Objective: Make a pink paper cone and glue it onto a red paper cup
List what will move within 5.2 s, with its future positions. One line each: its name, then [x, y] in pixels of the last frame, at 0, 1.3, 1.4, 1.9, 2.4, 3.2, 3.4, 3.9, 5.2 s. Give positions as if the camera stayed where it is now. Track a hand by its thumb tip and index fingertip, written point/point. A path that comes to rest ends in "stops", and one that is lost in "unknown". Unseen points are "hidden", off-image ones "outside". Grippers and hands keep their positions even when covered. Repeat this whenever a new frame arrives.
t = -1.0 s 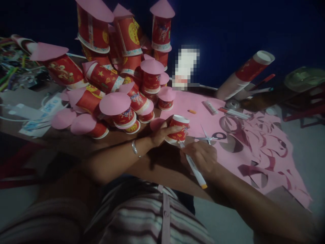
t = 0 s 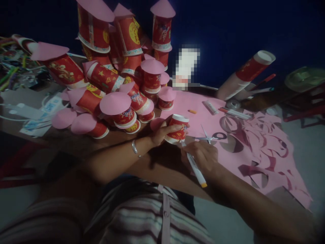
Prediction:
right hand: [185, 148]/[184, 154] [181, 153]/[182, 157] [181, 155]/[181, 159] [181, 155]/[179, 153] [181, 154]/[181, 156] [181, 149]/[180, 152] stops

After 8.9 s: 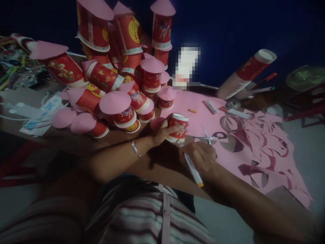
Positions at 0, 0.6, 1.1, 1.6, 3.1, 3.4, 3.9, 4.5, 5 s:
red paper cup: [178, 128] [178, 128] [177, 128] [177, 128] [176, 127] [175, 125] [174, 122] [175, 121] [179, 121]
white marker with orange end: [191, 166] [191, 169] [192, 167] [192, 170] [187, 174] [187, 159] [193, 140] [197, 140] [198, 139]
left hand: [184, 127]/[183, 120] [184, 127]/[183, 120] [183, 126]/[183, 120] [184, 127]/[182, 120] [182, 124]/[184, 121] [178, 121]/[181, 120] [175, 115]/[182, 115] [176, 115]/[182, 116] [176, 114]/[182, 113]
right hand: [182, 148]/[182, 153] [183, 153]/[181, 158] [183, 149]/[182, 154] [182, 153]/[182, 157] [176, 162]/[175, 162] [179, 153]/[175, 150] [185, 134]/[185, 130] [188, 137]/[189, 131] [188, 135]/[190, 129]

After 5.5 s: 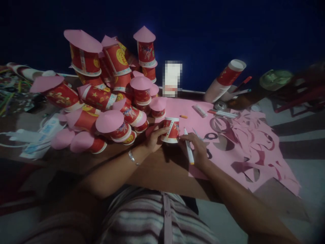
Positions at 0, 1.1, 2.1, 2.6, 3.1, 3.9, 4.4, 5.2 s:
white marker with orange end: [188, 146] [202, 149] [204, 134] [195, 135] [199, 135] [199, 142] [195, 140] [189, 154]
left hand: [170, 128]/[175, 124] [177, 138]/[174, 125] [173, 136]/[172, 123] [178, 140]/[169, 120] [177, 140]/[173, 119] unknown
right hand: [181, 142]/[179, 140] [193, 143]/[189, 133] [190, 128]/[190, 127] [185, 131]/[184, 129] [188, 131]/[187, 129] [188, 138]/[186, 135] [185, 136]/[184, 133] [177, 142]/[177, 143]

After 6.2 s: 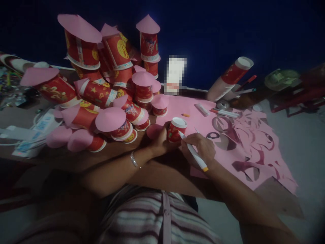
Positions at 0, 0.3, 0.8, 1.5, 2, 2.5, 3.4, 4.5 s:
white marker with orange end: [193, 152] [196, 151] [201, 149] [198, 152] [194, 156] [189, 156] [186, 158] [190, 157]
right hand: [181, 141]/[182, 142] [182, 139]/[184, 141] [187, 136]/[187, 137] [185, 139]/[187, 141] [183, 144]/[182, 146] [179, 143]/[179, 144] [177, 144]/[178, 147] [180, 144]/[181, 146]

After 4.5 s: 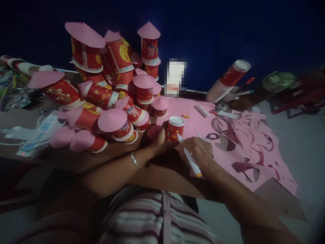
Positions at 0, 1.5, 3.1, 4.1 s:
white marker with orange end: [189, 157] [194, 154] [190, 145] [195, 134]
right hand: [180, 144]/[181, 146] [183, 142]/[184, 144] [181, 140]/[181, 132] [179, 137]/[191, 120]

